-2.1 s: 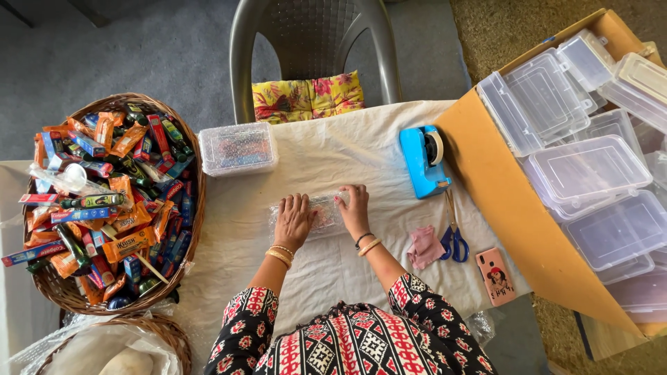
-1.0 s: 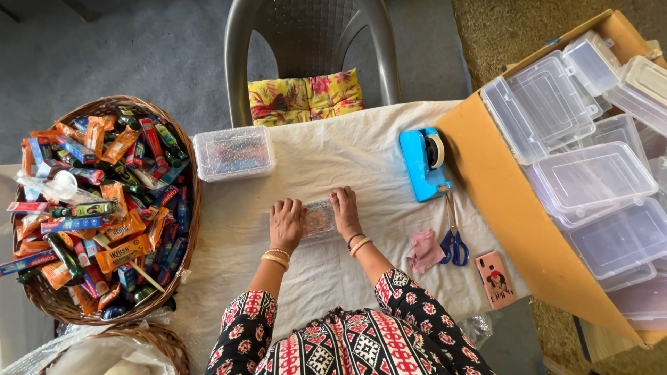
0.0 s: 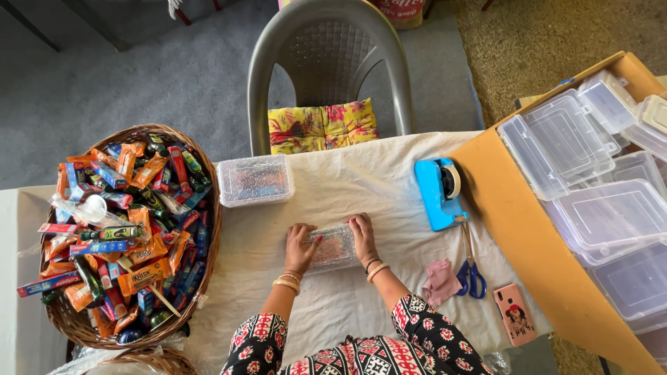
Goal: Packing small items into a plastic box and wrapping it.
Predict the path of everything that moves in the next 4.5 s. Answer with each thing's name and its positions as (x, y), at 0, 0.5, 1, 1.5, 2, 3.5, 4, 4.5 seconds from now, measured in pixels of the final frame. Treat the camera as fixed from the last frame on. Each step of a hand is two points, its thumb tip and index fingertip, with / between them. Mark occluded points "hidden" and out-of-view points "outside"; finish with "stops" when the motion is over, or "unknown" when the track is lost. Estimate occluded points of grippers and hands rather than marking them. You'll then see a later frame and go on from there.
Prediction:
bubble wrap sheet: (331, 259) (330, 265) (322, 272) (322, 272) (323, 272) (327, 280) (329, 282) (331, 285)
left hand: (321, 237)/(315, 228) (319, 244)/(313, 234) (322, 246)/(318, 232) (321, 247)/(318, 240) (322, 247)/(318, 239) (302, 288)/(308, 277) (306, 287)/(315, 272) (307, 289)/(317, 276)
right hand: (350, 219)/(347, 223) (348, 229)/(348, 227) (323, 235)/(323, 231) (323, 236)/(325, 236) (323, 235)/(325, 235) (350, 274)/(342, 266) (350, 276)/(344, 271) (352, 285)/(344, 278)

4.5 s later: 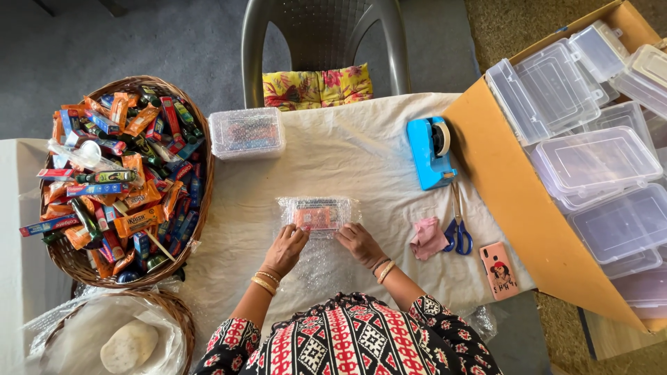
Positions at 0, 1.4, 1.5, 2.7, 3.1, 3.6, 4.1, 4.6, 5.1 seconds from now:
bubble wrap sheet: (321, 240) (315, 219) (316, 219) (313, 212) (318, 214) (318, 218) stops
left hand: (298, 243)/(308, 230) (302, 263)/(301, 229) (297, 249)/(298, 230) (318, 224)/(322, 202) (321, 225)/(321, 196) (321, 227)/(318, 194) (319, 225)/(316, 196) (318, 225)/(310, 198) (317, 225)/(309, 199)
right hand: (342, 241)/(334, 234) (334, 214)/(332, 208) (334, 212)/(332, 207) (327, 195)/(337, 190) (341, 189)/(348, 184) (343, 190)/(343, 189) (454, 172)/(455, 168) (441, 162)/(444, 163) (445, 171)/(453, 166)

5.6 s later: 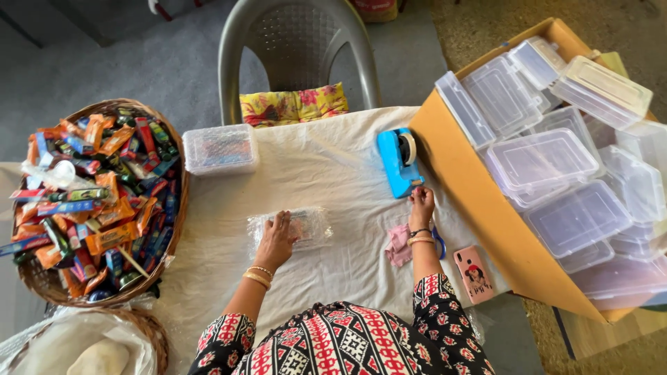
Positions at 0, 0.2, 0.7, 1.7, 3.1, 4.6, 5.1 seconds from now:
strip of clear tape: (416, 184) (403, 205) (304, 208) (302, 210) (294, 216) hidden hidden
left hand: (296, 238)/(288, 212) (297, 239)/(290, 213) (296, 240)/(293, 212) (296, 241)/(293, 212) (296, 241)/(287, 214) (284, 229)/(278, 209) (283, 230)/(278, 210)
right hand: (417, 187)/(418, 187) (407, 198)/(407, 199) (303, 206)/(308, 203) (301, 214)/(302, 209) (300, 221)/(291, 210) (411, 185)/(419, 176) (420, 177)/(422, 171)

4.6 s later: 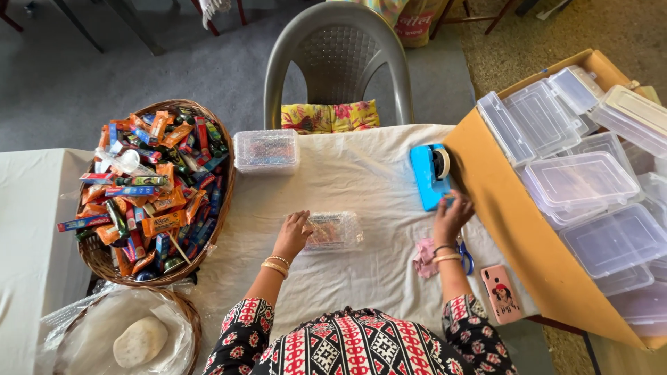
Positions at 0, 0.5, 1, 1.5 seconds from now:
strip of clear tape: hidden (447, 190) (446, 191) (446, 204)
right hand: (440, 198)/(448, 190) (448, 192)/(450, 186) (447, 189)/(447, 189) (447, 203)/(451, 204)

